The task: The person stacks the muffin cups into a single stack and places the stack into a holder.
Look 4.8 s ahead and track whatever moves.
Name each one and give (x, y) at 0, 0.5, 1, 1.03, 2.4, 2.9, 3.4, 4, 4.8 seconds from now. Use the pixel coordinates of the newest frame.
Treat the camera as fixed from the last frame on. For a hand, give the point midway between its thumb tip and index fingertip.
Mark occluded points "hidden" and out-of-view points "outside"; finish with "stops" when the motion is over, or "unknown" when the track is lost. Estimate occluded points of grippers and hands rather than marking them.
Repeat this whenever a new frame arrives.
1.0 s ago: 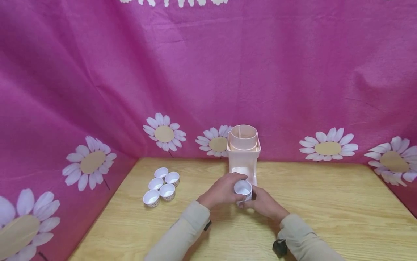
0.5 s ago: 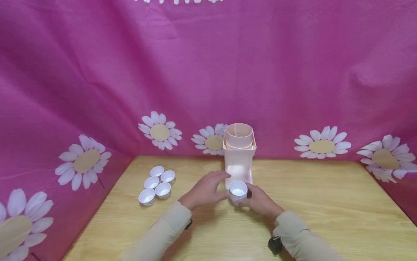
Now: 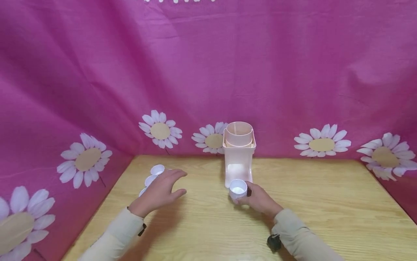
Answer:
left hand: (189, 180) (154, 189) (153, 195) (154, 195) (153, 194) (155, 195) (154, 196) (154, 198) (153, 193)

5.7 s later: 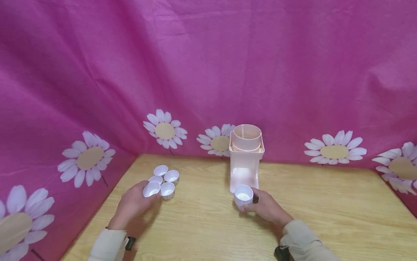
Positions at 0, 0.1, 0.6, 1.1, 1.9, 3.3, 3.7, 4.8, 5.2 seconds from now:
white paper muffin cup: (152, 190) (153, 190) (175, 185) (210, 181) (242, 182) (243, 188) (244, 189) (243, 193) (243, 193)
left hand: (160, 188) (162, 187) (182, 182) (214, 178) (244, 181) (245, 185) (246, 186) (222, 184) (204, 181)

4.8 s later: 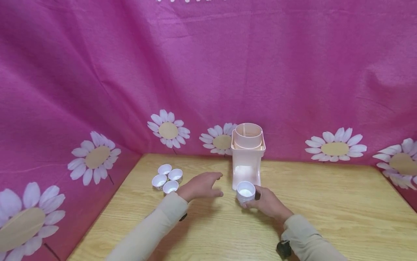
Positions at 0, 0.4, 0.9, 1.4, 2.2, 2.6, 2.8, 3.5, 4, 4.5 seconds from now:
left hand: (224, 182) (207, 179) (178, 168) (158, 174) (167, 179) stops

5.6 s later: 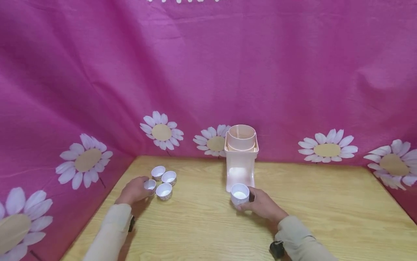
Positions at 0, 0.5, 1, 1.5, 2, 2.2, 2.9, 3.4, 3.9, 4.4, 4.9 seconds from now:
white paper muffin cup: (150, 186) (147, 181) (153, 174) (173, 171) (202, 174) (213, 174) (237, 177) (233, 176) (236, 180) (238, 182) (240, 186)
left hand: (157, 185) (155, 180) (160, 171) (182, 169) (207, 171) (218, 170) (240, 174) (237, 173) (240, 177) (241, 180) (243, 183)

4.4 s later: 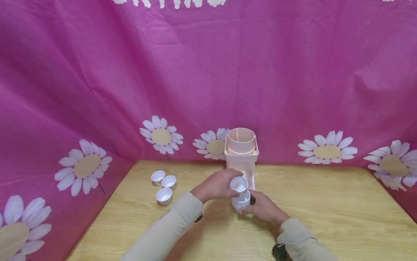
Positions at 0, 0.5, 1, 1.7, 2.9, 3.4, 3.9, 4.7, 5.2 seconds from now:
white paper muffin cup: (238, 186) (241, 189) (241, 191) (240, 195) stops
left hand: (242, 184) (243, 186) (244, 188) (232, 184) (164, 182) (165, 187) (168, 190) (169, 191) (169, 193)

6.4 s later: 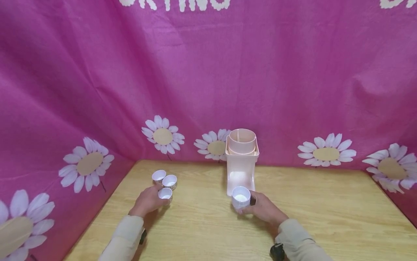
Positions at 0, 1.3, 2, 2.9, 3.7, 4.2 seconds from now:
white paper muffin cup: (165, 194) (166, 193) (168, 191) (188, 184) (211, 184) (229, 184)
left hand: (171, 193) (172, 192) (175, 189) (193, 183) (216, 184) (232, 182)

